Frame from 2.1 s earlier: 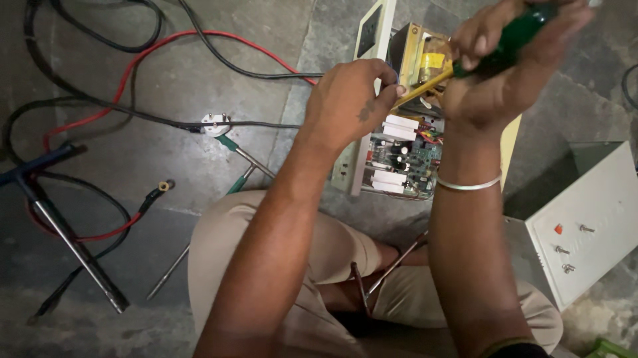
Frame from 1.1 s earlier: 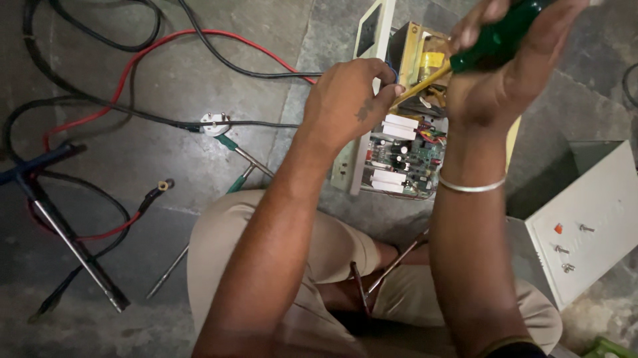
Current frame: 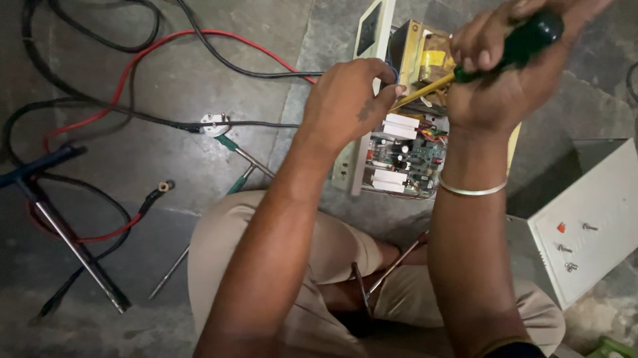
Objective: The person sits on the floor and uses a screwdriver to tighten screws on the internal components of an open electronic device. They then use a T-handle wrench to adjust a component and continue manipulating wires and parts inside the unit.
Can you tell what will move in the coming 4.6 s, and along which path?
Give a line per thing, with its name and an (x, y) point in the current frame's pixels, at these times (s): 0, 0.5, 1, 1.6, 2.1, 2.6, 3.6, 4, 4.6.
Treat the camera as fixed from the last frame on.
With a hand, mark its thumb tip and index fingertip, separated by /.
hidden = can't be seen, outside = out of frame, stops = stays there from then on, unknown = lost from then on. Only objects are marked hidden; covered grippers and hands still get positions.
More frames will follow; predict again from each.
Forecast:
green-handled screwdriver with yellow shaft: (473, 66) (476, 67) (475, 69) (477, 75) (481, 73) (479, 61) (484, 64) (505, 77) (541, 343)
left hand: (400, 90)/(388, 84) (399, 89)/(391, 79) (398, 91)/(388, 83) (395, 94)/(386, 85) (399, 91)/(388, 81) (396, 92)/(386, 81) (396, 91)/(385, 81) (386, 92)/(386, 90) (368, 88)/(388, 83)
right hand: (606, 49)/(514, 47) (604, 50)/(509, 46) (601, 56)/(507, 52) (595, 52)/(501, 49) (590, 77)/(528, 5) (566, 59)/(489, 37) (546, 55)/(463, 61) (589, 78)/(504, 64) (572, 328)/(483, 307)

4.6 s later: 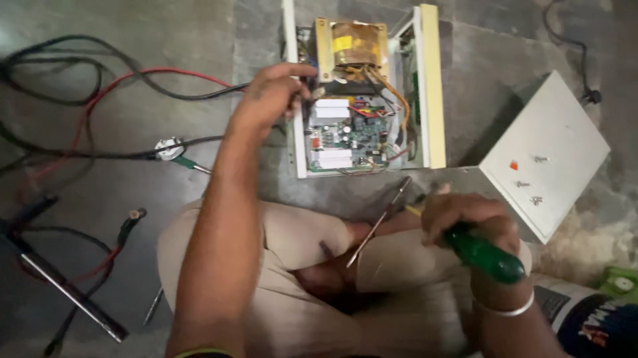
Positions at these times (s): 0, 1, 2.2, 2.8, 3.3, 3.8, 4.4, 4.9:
green-handled screwdriver with yellow shaft: (463, 239) (387, 210) (408, 216) (384, 211) stops
red T-handle wrench: (375, 227) (375, 227) (375, 227) (375, 227) (375, 227) (375, 227) (386, 239) (505, 267)
left hand: (297, 85)/(314, 76) (316, 141)/(332, 119) (414, 214)/(410, 184) (302, 110)/(307, 102) (280, 103)/(282, 93) (287, 101)/(291, 93) (228, 88)/(235, 76) (273, 98)/(284, 93)
right hand: (479, 216)/(422, 231) (340, 213)/(337, 203) (345, 207)/(343, 194) (528, 180)/(533, 174) (539, 186)/(540, 183) (510, 172)/(513, 166) (362, 292)/(360, 281) (490, 278)/(461, 251)

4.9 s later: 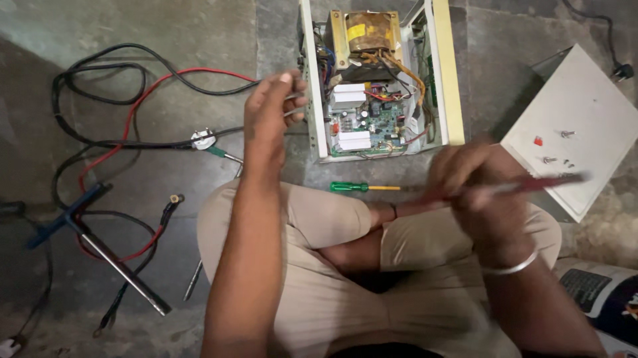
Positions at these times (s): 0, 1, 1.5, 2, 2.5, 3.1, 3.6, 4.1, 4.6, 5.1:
red T-handle wrench: (488, 193) (386, 84) (380, 80) (383, 75) (379, 110) (365, 80) (385, 73) (390, 93) (368, 81) (351, 81)
left hand: (285, 79)/(296, 76) (352, 115)/(353, 100) (358, 111)/(352, 91) (357, 108)/(357, 88) (352, 118)/(352, 108) (360, 111)/(361, 99) (359, 106)/(356, 96) (357, 113)/(355, 91) (357, 107)/(353, 96) (358, 97)/(355, 94)
right hand: (474, 204)/(453, 189) (406, 58)/(399, 72) (398, 53)/(364, 68) (391, 53)/(365, 67) (377, 109)/(361, 127) (359, 89)/(342, 66) (380, 92)/(369, 74) (403, 55)/(365, 79) (390, 69)/(357, 70) (381, 79)/(362, 77)

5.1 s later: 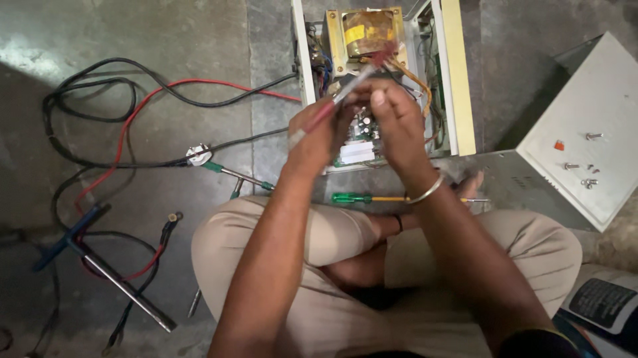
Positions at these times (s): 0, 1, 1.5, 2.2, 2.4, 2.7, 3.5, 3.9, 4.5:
red T-handle wrench: (343, 97) (225, 67) (224, 80) (236, 103) stops
left hand: (354, 109)/(351, 105) (241, 85)/(234, 93) (243, 112)/(230, 109) (350, 128)/(350, 117) (337, 114)/(336, 117) (317, 111)/(321, 111) (324, 119)/(337, 117) (320, 125)/(338, 123) (325, 133)/(339, 131)
right hand: (377, 94)/(357, 89) (379, 184)/(376, 166) (373, 160)/(373, 138) (376, 155)/(375, 132) (376, 155)/(374, 133) (375, 153)/(374, 131) (365, 164)/(350, 140) (358, 167)/(352, 142) (360, 167)/(349, 149)

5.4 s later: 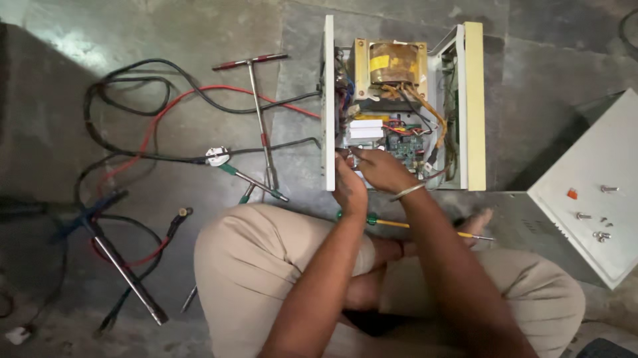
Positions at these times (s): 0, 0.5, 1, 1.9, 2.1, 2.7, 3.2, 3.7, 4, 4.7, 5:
right hand: (357, 160)/(351, 152) (361, 162)/(354, 148) (361, 162)/(356, 156) (361, 164)/(352, 152) (361, 161)/(356, 148) (362, 161)/(357, 150) (360, 157)/(355, 154) (357, 155)/(354, 149) (349, 153)/(356, 154) (350, 146)/(360, 144) (351, 146)/(362, 145)

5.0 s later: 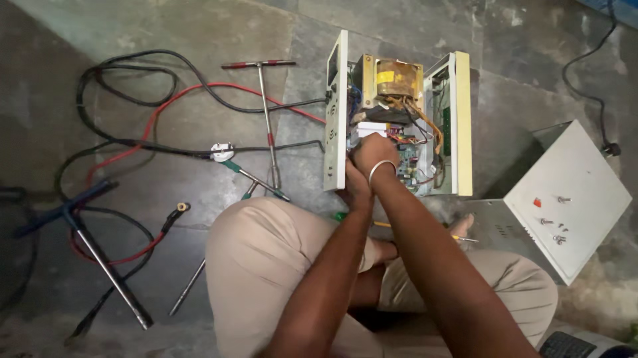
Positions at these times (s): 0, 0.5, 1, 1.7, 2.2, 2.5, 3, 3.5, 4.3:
left hand: (343, 155)/(346, 155) (343, 156)/(351, 154) (345, 158)/(349, 158) (343, 157)/(346, 156) (344, 157)/(348, 156) (345, 159)/(350, 157) (343, 162)/(348, 164) (328, 157)/(337, 150) (330, 156)/(342, 157)
right hand: (355, 150)/(365, 151) (353, 151)/(357, 152) (357, 152)/(362, 153) (354, 155)/(354, 154) (356, 155)/(358, 157) (355, 158)/(354, 155) (359, 152)/(363, 153) (373, 155)/(375, 156) (376, 150)/(379, 151)

